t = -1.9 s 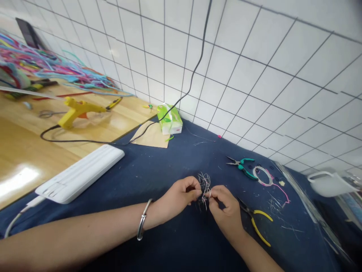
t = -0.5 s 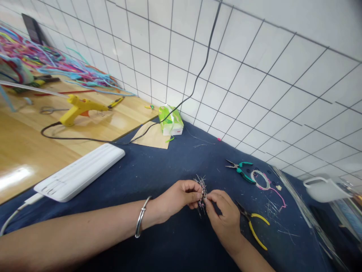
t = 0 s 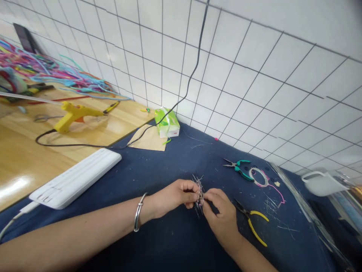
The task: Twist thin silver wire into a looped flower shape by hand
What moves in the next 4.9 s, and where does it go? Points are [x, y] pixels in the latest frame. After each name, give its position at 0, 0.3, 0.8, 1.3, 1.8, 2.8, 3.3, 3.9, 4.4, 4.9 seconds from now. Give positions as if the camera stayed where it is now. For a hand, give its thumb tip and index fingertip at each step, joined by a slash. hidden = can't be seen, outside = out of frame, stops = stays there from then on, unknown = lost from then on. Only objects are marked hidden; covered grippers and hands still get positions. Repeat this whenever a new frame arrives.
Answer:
looped silver wire flower: [199, 196] [199, 197] [200, 200] [202, 199] [205, 208] [203, 205] [204, 191] [206, 183] [210, 187] [209, 188]
left hand: [201, 197]/[201, 198] [201, 199]/[201, 201] [197, 198]/[202, 203] [201, 197]/[199, 201] [202, 207]/[193, 209] [199, 199]/[200, 204] [204, 220]/[213, 210] [208, 197]/[205, 207] [203, 198]/[200, 202] [203, 202]/[203, 202]
right hand: [206, 201]/[201, 200] [206, 202]/[204, 206] [209, 203]/[208, 209] [216, 200]/[215, 206] [218, 205]/[221, 204] [209, 201]/[213, 199] [211, 198]/[213, 198] [210, 198]/[211, 202] [211, 214]/[209, 210] [210, 201]/[206, 205]

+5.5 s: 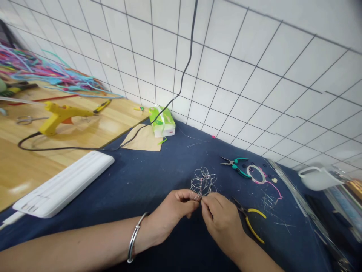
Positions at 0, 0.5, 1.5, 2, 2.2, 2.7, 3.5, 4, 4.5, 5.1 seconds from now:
looped silver wire flower: [203, 184] [200, 183] [204, 185] [202, 190] [203, 190] [203, 194] [198, 205] [201, 204] [204, 199] [201, 198]
left hand: [200, 205]/[203, 203] [198, 197]/[200, 200] [195, 194]/[196, 195] [194, 202]/[206, 201] [196, 204]/[207, 201] [199, 201]/[202, 204] [193, 211]/[185, 212] [198, 204]/[189, 207] [200, 212]/[205, 212] [199, 202]/[207, 196]
right hand: [206, 204]/[201, 207] [204, 200]/[202, 204] [207, 202]/[208, 206] [206, 202]/[206, 206] [207, 203]/[208, 206] [205, 202]/[206, 206] [207, 204]/[207, 203] [200, 208]/[198, 204] [205, 205]/[204, 201] [209, 206]/[213, 199]

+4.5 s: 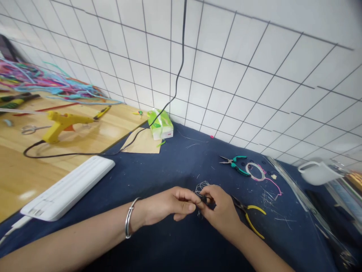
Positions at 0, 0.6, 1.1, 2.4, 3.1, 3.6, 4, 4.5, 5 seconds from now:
looped silver wire flower: [201, 196] [198, 195] [197, 187] [200, 187] [203, 180] [201, 180] [199, 180] [203, 183] [205, 181]
left hand: [197, 207]/[202, 208] [196, 199]/[204, 193] [186, 199]/[188, 201] [194, 201]/[196, 204] [198, 192]/[194, 195] [197, 193]/[193, 197] [199, 198]/[195, 202] [197, 194]/[195, 197] [197, 194]/[195, 196]
right hand: [203, 202]/[201, 198] [205, 202]/[208, 195] [197, 206]/[198, 199] [205, 204]/[205, 208] [203, 201]/[201, 200] [201, 199]/[201, 201] [204, 198]/[204, 206] [211, 196]/[209, 199] [210, 198]/[207, 203]

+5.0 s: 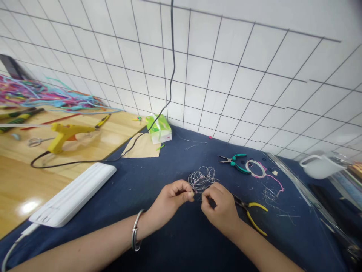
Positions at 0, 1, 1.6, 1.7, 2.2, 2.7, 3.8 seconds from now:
looped silver wire flower: [202, 181] [210, 184] [208, 187] [207, 188] [204, 184] [202, 186] [197, 194]
left hand: [194, 193]/[192, 195] [201, 219]/[197, 220] [194, 226]/[191, 223] [195, 226]/[191, 223] [193, 208]/[197, 205] [192, 200]/[197, 198] [190, 204]/[189, 198]
right hand: [207, 197]/[205, 201] [208, 202]/[206, 203] [204, 209]/[201, 203] [203, 208]/[200, 204] [204, 202]/[200, 205] [199, 202]/[195, 205] [201, 201]/[197, 206]

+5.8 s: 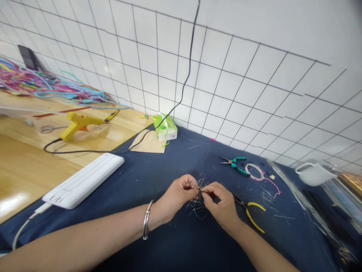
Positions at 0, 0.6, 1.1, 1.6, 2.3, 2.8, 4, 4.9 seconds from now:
looped silver wire flower: [199, 199] [203, 179] [211, 154] [210, 155] [206, 160] [209, 162] [207, 154] [206, 159]
left hand: [200, 192]/[198, 189] [203, 175]/[201, 174] [205, 154]/[206, 155] [206, 153]/[205, 154] [204, 157]/[202, 156] [206, 154]/[209, 157] [209, 161]/[210, 162] [206, 158]/[204, 160]
right hand: [206, 194]/[202, 194] [209, 175]/[206, 176] [220, 151]/[220, 152] [217, 154]/[215, 154] [210, 159]/[210, 158] [215, 159]/[216, 158] [212, 161]/[212, 157] [211, 160]/[211, 160]

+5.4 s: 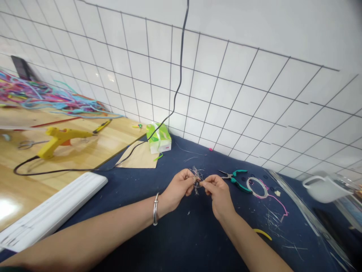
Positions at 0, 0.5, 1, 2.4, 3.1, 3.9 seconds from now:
looped silver wire flower: [197, 180] [202, 183] [203, 185] [198, 181] [198, 183] [200, 186]
left hand: [196, 178]/[194, 181] [202, 183]/[201, 186] [203, 185]/[203, 184] [197, 184]/[199, 185] [196, 181]/[194, 176] [201, 187]/[199, 182]
right hand: [203, 183]/[207, 183] [209, 181]/[211, 178] [209, 184]/[210, 181] [205, 184]/[205, 182] [211, 185]/[212, 182] [204, 188]/[205, 189]

